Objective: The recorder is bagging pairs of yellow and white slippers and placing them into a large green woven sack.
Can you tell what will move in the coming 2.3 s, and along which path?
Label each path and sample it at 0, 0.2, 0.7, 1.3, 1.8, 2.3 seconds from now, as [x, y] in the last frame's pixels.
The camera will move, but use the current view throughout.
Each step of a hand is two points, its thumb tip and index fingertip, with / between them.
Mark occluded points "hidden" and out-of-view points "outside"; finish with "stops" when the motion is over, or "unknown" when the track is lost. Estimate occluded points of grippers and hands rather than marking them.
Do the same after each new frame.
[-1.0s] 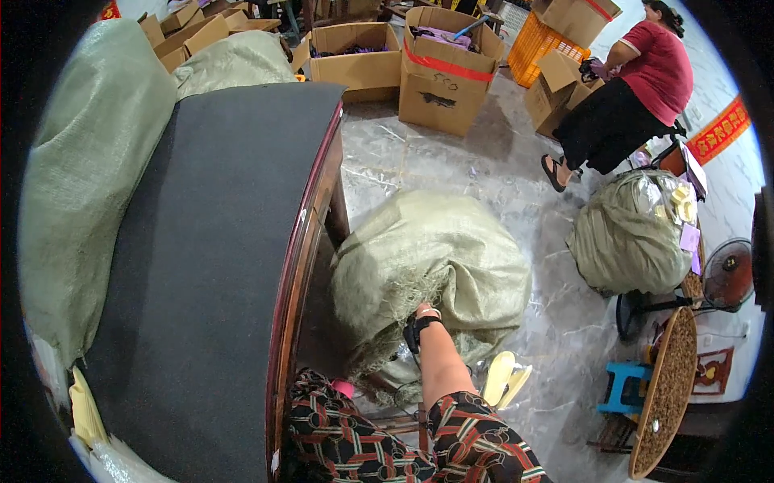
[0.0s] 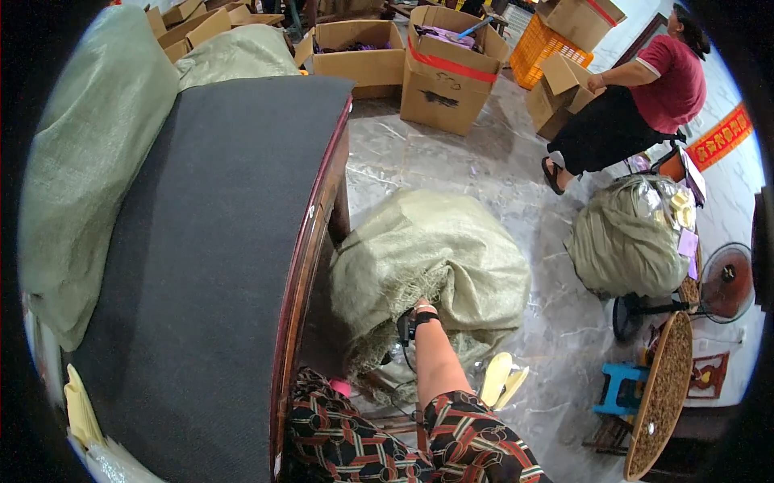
large green woven sack: [429, 280] [430, 279] [431, 279] [430, 282] [433, 292] [435, 311]
right hand: [400, 308]/[404, 303] [406, 319]/[409, 314] [402, 326]/[406, 321] [402, 326]/[407, 320] [431, 336]/[436, 330] [439, 348]/[450, 336]

